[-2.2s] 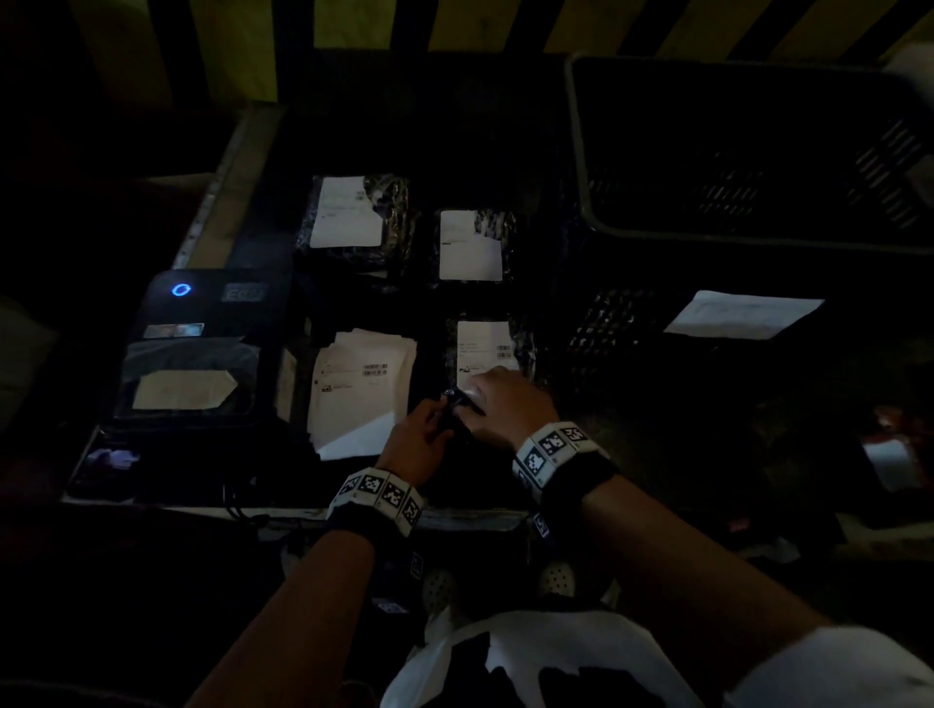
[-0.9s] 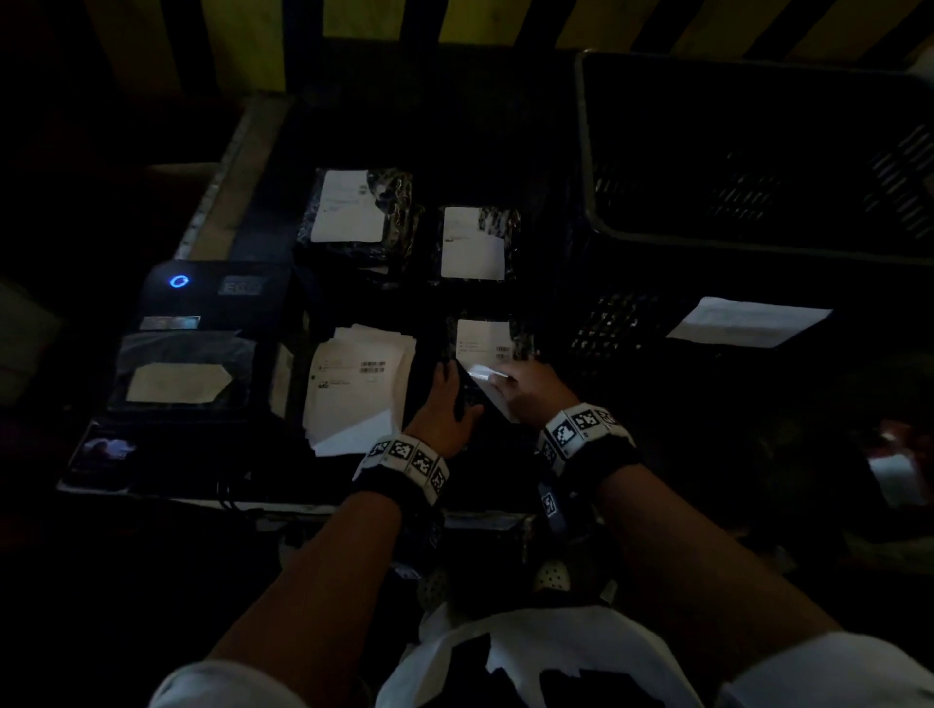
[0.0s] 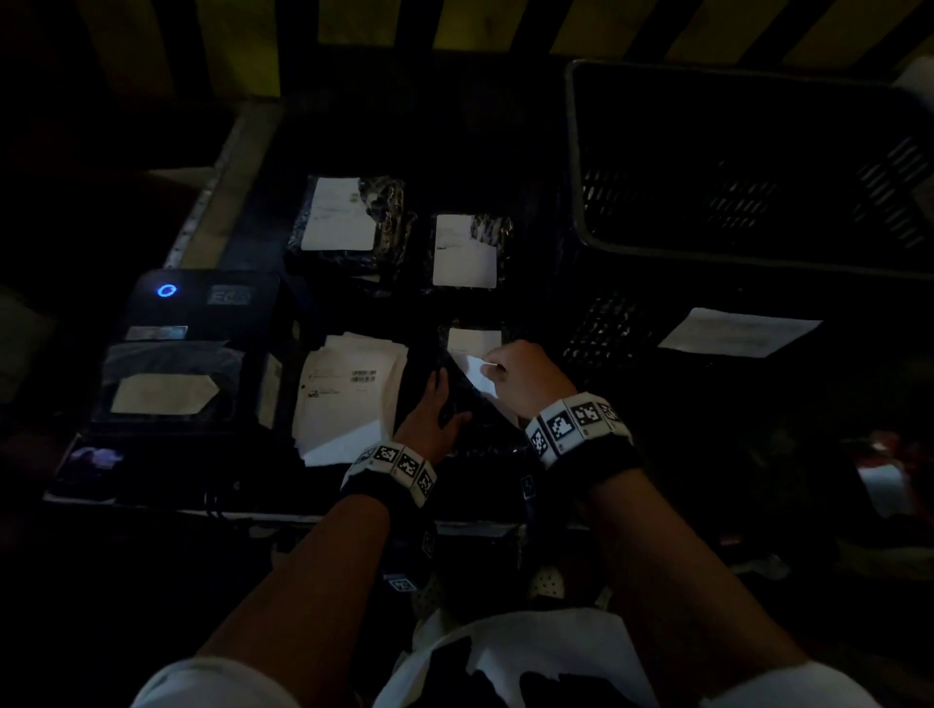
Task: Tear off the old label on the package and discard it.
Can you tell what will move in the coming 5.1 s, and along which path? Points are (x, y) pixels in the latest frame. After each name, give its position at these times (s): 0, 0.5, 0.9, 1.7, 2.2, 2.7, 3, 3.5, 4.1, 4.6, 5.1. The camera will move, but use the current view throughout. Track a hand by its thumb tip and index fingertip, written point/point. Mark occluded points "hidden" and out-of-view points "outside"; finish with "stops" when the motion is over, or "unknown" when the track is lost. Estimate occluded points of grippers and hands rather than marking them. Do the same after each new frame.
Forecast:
torn white shipping label: (477, 365) (478, 364) (480, 364) (480, 362) (486, 368) (479, 361) (486, 365) (499, 361) (509, 359) (530, 354) (595, 337)
left hand: (468, 411)/(441, 365) (469, 413)/(442, 366) (469, 414)/(442, 368) (488, 408)/(448, 359) stops
right hand: (486, 364)/(504, 378) (491, 362)/(511, 376) (487, 355)/(501, 382) (474, 393)/(479, 371) (493, 375)/(491, 351) (492, 366)/(486, 372) (500, 359)/(490, 360) (511, 343)/(510, 356) (519, 345)/(511, 344) (551, 344)/(545, 334) (630, 364)/(633, 338)

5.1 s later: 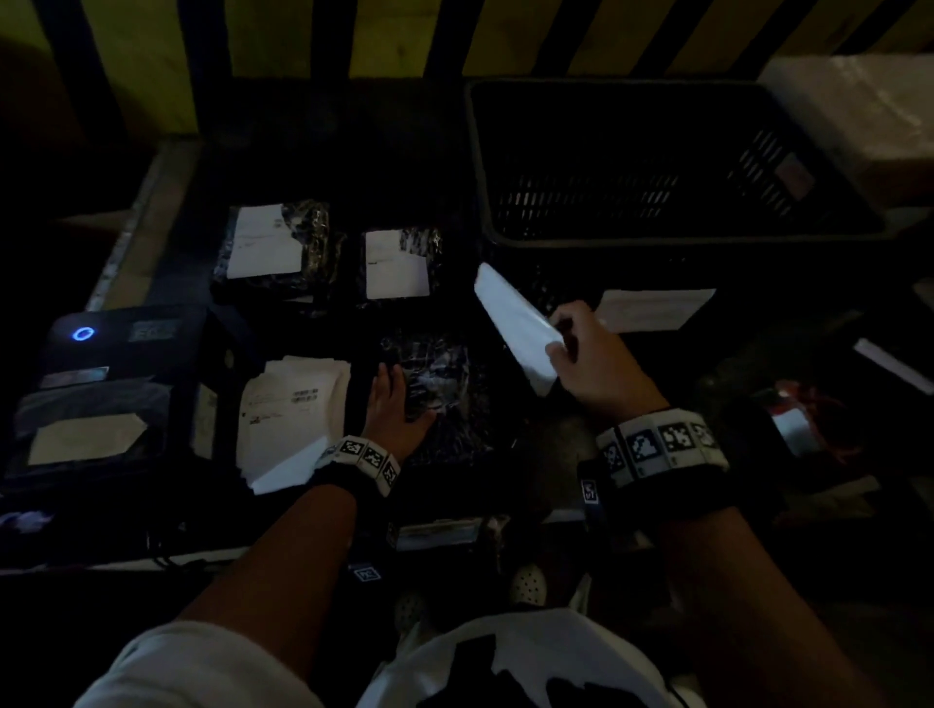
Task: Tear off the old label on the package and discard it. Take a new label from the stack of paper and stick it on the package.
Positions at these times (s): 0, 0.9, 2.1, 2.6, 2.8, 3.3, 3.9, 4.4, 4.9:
black plastic-wrapped package: (430, 397) (431, 397) (422, 399) (413, 407) stops
torn white shipping label: (517, 327) (541, 385) (505, 395) (505, 401) stops
whole white barcode label: (292, 422) (292, 422) (292, 422) (292, 422) (292, 422) (287, 416) (311, 371) (364, 356) (424, 336)
left hand: (435, 410)/(395, 366) (421, 414)/(380, 368) (414, 415)/(371, 377) (367, 397)/(356, 377) (308, 433)/(293, 397) (298, 468)/(260, 423) (303, 427)/(265, 396) (334, 348)/(329, 320) (419, 352)/(420, 315)
right hand: (549, 347)/(550, 323) (560, 407)/(567, 371) (517, 420)/(525, 392) (439, 383)/(435, 392) (364, 406)/(359, 402) (307, 428)/(322, 434) (328, 369)/(358, 386) (403, 353)/(393, 364) (439, 323)/(426, 336)

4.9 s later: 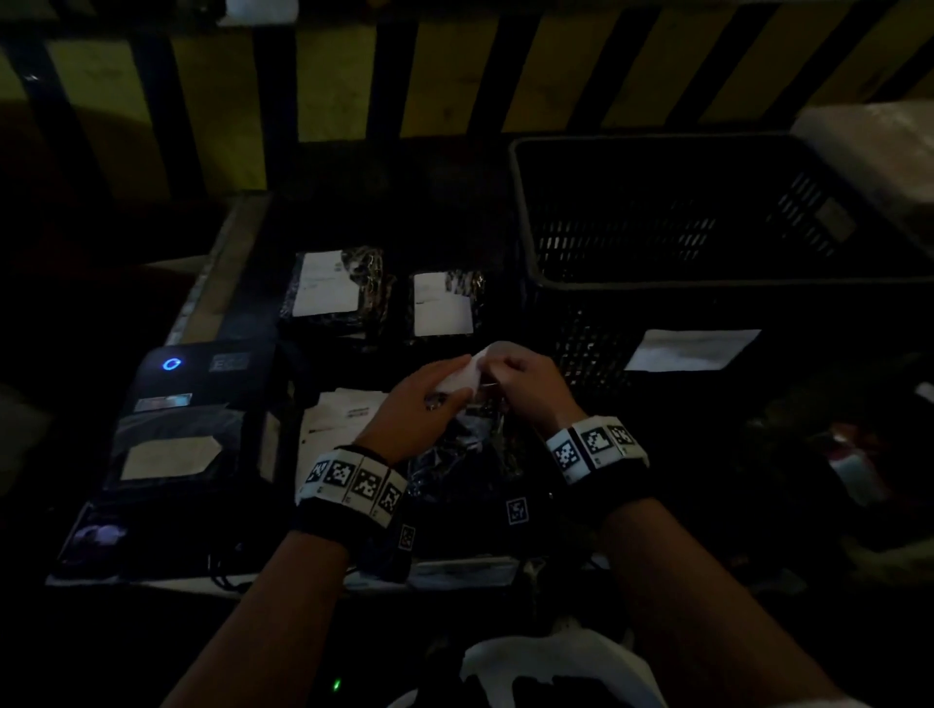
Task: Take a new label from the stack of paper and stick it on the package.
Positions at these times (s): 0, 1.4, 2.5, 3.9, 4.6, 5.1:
whole white barcode label: (473, 371) (480, 358) (454, 377) (464, 381) (453, 386) (439, 409)
left hand: (469, 385)/(469, 351) (453, 369)/(453, 360) (386, 353)/(392, 360) (423, 375)/(408, 360) (438, 450)/(393, 392) (413, 412)/(422, 412)
right hand: (486, 358)/(474, 371) (461, 367)/(452, 376) (528, 420)/(535, 405) (499, 334)/(500, 365) (478, 331)/(480, 326) (466, 362)/(472, 363)

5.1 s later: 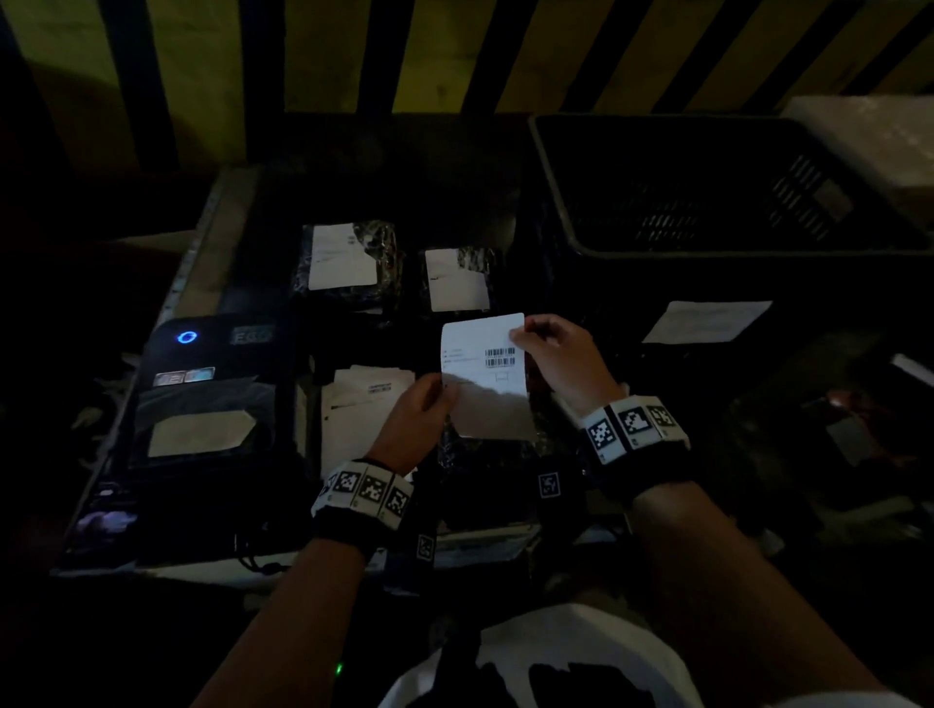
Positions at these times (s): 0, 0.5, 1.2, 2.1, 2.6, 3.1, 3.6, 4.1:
whole white barcode label: (486, 377) (493, 397) stops
left hand: (454, 382)/(461, 383) (468, 392)/(451, 367) (473, 394)/(457, 370) (472, 400)/(454, 371) stops
right hand: (510, 330)/(515, 332) (514, 354)/(519, 346) (508, 360)/(518, 358) (514, 368)/(524, 358) (514, 373)/(520, 359) (509, 376)/(520, 364) (499, 379)/(514, 358) (498, 389)/(495, 367)

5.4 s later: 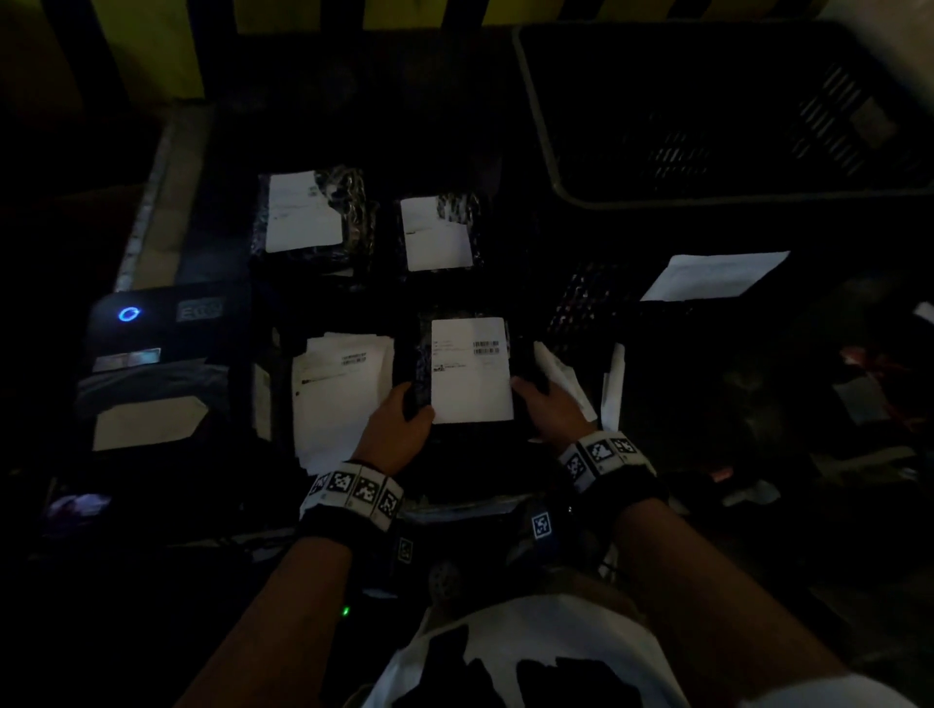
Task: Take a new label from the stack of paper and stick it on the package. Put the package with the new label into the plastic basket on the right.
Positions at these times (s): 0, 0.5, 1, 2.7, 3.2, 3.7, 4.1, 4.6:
black plastic-wrapped package: (470, 374) (459, 359) hidden hidden hidden hidden hidden (703, 213)
whole white barcode label: (470, 369) (460, 352) hidden hidden hidden hidden hidden (706, 213)
right hand: (512, 373)/(530, 367) (505, 353)/(507, 354) unknown

